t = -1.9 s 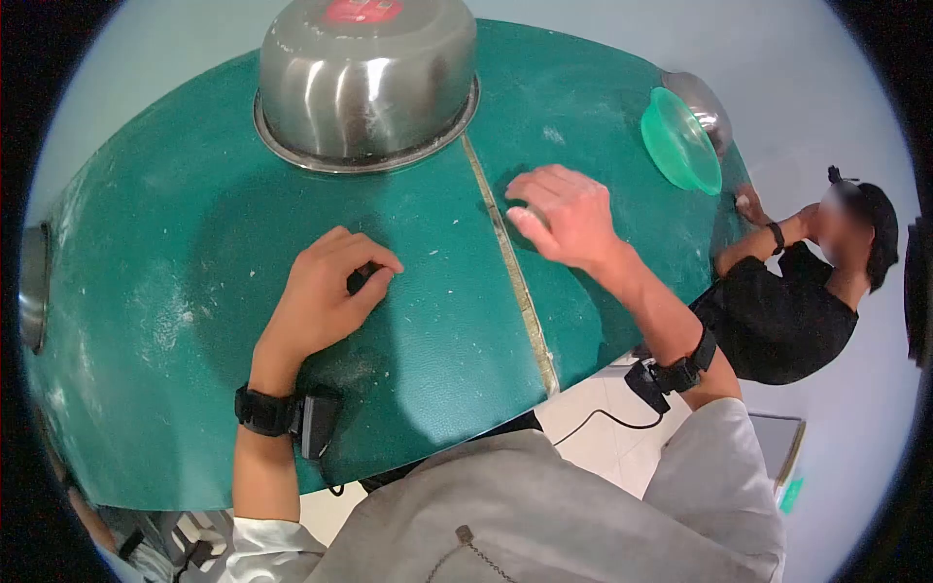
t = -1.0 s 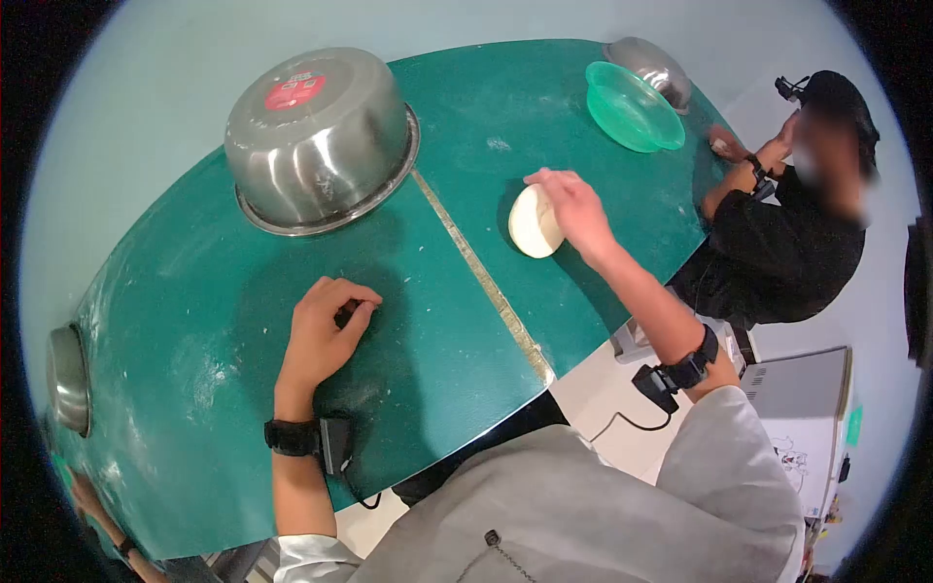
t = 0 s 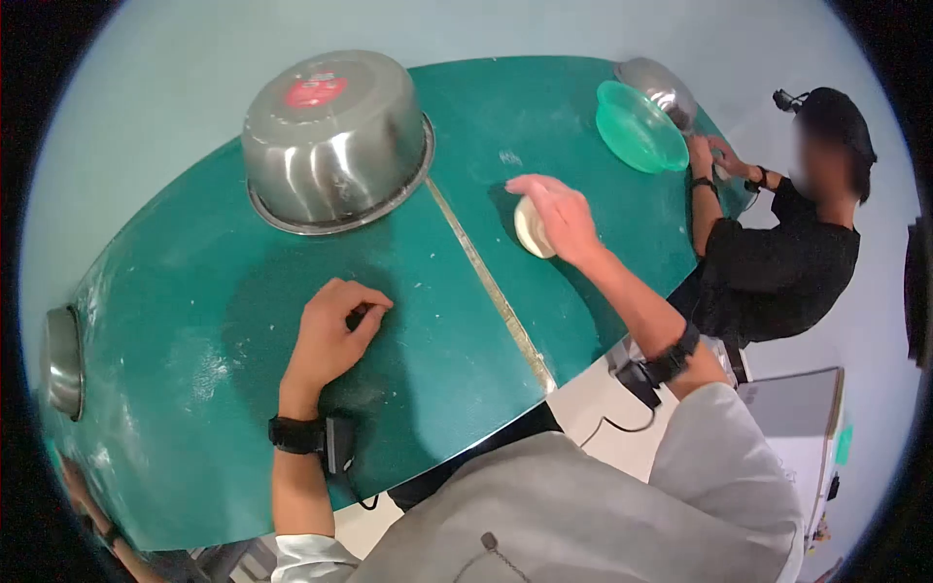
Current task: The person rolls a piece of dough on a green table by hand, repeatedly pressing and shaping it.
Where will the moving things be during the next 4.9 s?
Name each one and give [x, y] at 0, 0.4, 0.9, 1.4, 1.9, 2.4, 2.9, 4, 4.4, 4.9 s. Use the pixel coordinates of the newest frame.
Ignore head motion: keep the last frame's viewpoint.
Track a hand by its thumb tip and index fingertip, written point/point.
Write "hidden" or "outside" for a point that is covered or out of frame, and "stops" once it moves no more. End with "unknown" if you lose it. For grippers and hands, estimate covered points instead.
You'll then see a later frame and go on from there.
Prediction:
white dough ball: [534, 227] [533, 218] [532, 208] [542, 194] [551, 182] [552, 235] [514, 262] [522, 187] [547, 202] [543, 186]
right hand: [534, 183]/[518, 195] [479, 226]/[493, 226] [526, 148]/[519, 175] [495, 222]/[518, 222] [549, 124]/[539, 148] [561, 189]/[550, 204] [478, 225]/[500, 232] [504, 130]/[506, 152] [547, 153]/[549, 173] [467, 184]/[483, 196]

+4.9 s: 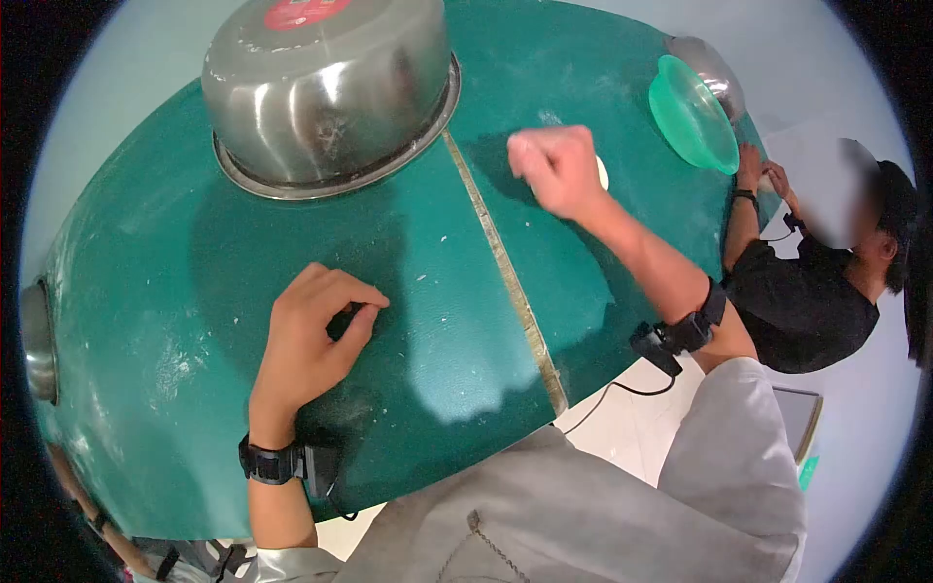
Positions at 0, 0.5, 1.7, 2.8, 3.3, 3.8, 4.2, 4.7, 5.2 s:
white dough ball: [601, 173] [577, 191] [559, 201] [553, 178] [569, 220] [587, 159] [614, 179] [589, 249] [582, 197]
right hand: [502, 152]/[519, 168] [560, 147]/[563, 153] [576, 140]/[548, 153] [562, 117]/[549, 144] [560, 195]/[576, 196] [586, 92]/[577, 111] [638, 121]/[616, 139] [591, 210]/[569, 195] [588, 125]/[577, 141]

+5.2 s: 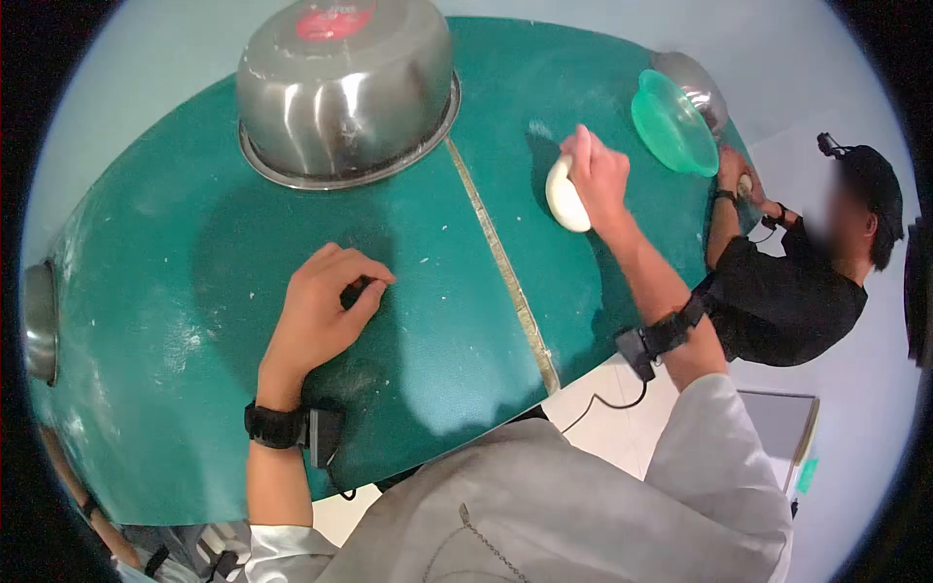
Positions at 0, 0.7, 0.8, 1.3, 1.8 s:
white dough ball: [567, 195] [542, 220] [540, 202] [584, 206] [542, 204]
right hand: [570, 131]/[562, 147] [530, 166]/[527, 174] [525, 133]/[527, 158] [624, 172]/[583, 177] [536, 173]/[531, 175]

